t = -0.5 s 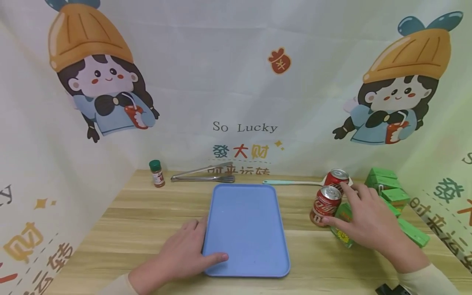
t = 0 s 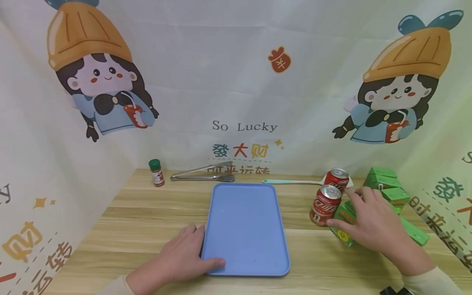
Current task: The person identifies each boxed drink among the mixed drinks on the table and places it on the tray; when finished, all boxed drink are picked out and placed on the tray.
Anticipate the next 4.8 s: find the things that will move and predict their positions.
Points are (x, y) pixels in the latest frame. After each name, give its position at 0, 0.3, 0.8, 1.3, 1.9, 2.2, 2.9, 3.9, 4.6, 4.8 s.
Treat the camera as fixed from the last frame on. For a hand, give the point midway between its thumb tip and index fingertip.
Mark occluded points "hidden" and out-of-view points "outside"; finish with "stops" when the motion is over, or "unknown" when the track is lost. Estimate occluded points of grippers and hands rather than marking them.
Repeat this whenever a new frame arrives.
left hand: (211, 236) (212, 240) (212, 242) (211, 243) (206, 247) stops
right hand: (323, 201) (324, 204) (327, 207) (329, 210) (333, 209) (334, 209) (332, 208) (328, 210) stops

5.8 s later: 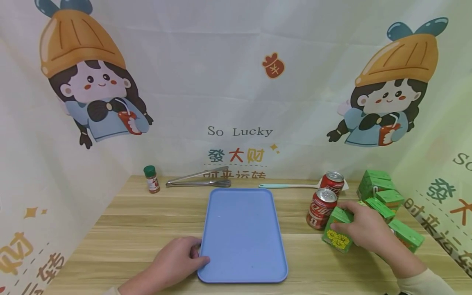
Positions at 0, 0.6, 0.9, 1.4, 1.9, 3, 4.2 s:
green chrysanthemum tea carton: (339, 229) (338, 230) (338, 230) (338, 230) (338, 231) (338, 229) (324, 226)
right hand: (321, 210) (319, 209) (320, 209) (322, 210) (322, 210) (322, 211) (306, 209)

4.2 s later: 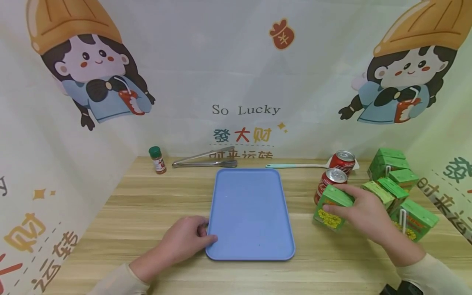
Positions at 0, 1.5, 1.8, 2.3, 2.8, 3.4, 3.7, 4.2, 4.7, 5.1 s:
green chrysanthemum tea carton: (333, 208) (265, 181) (254, 178) (243, 176) (238, 174) (235, 172) (234, 173) (231, 172) stops
right hand: (314, 192) (250, 170) (242, 167) (231, 165) (227, 164) (223, 164) (222, 164) (219, 163) stops

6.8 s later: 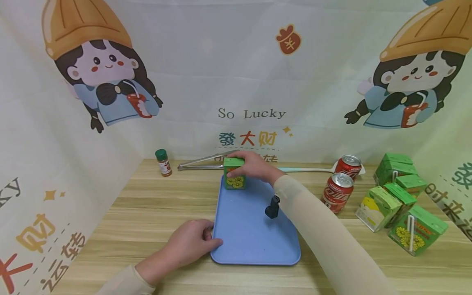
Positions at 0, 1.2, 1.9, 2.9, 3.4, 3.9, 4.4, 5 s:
right hand: (222, 164) (227, 157) (243, 157) (291, 168) (318, 174) (336, 181) (347, 183) (351, 187)

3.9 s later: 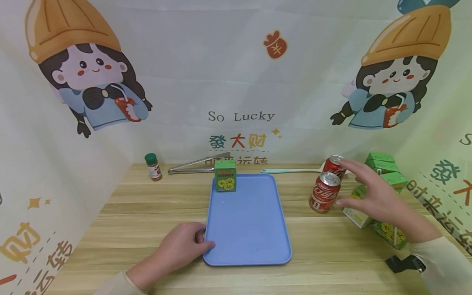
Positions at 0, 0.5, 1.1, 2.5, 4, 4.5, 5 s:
right hand: (324, 180) (335, 182) (338, 186) (343, 191) stops

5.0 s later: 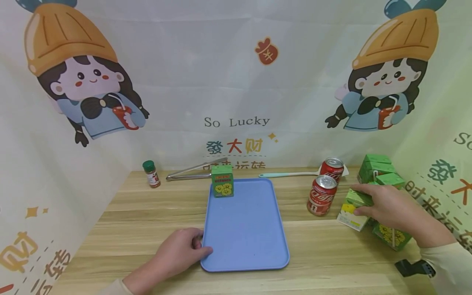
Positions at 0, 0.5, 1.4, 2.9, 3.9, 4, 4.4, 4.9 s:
light green, yellow and white drink carton: (355, 210) (354, 210) (353, 211) (349, 211) (344, 213) (342, 213) (335, 212) (325, 209)
right hand: (338, 196) (337, 196) (334, 197) (332, 201) (325, 202) (323, 202) (317, 200) (307, 198)

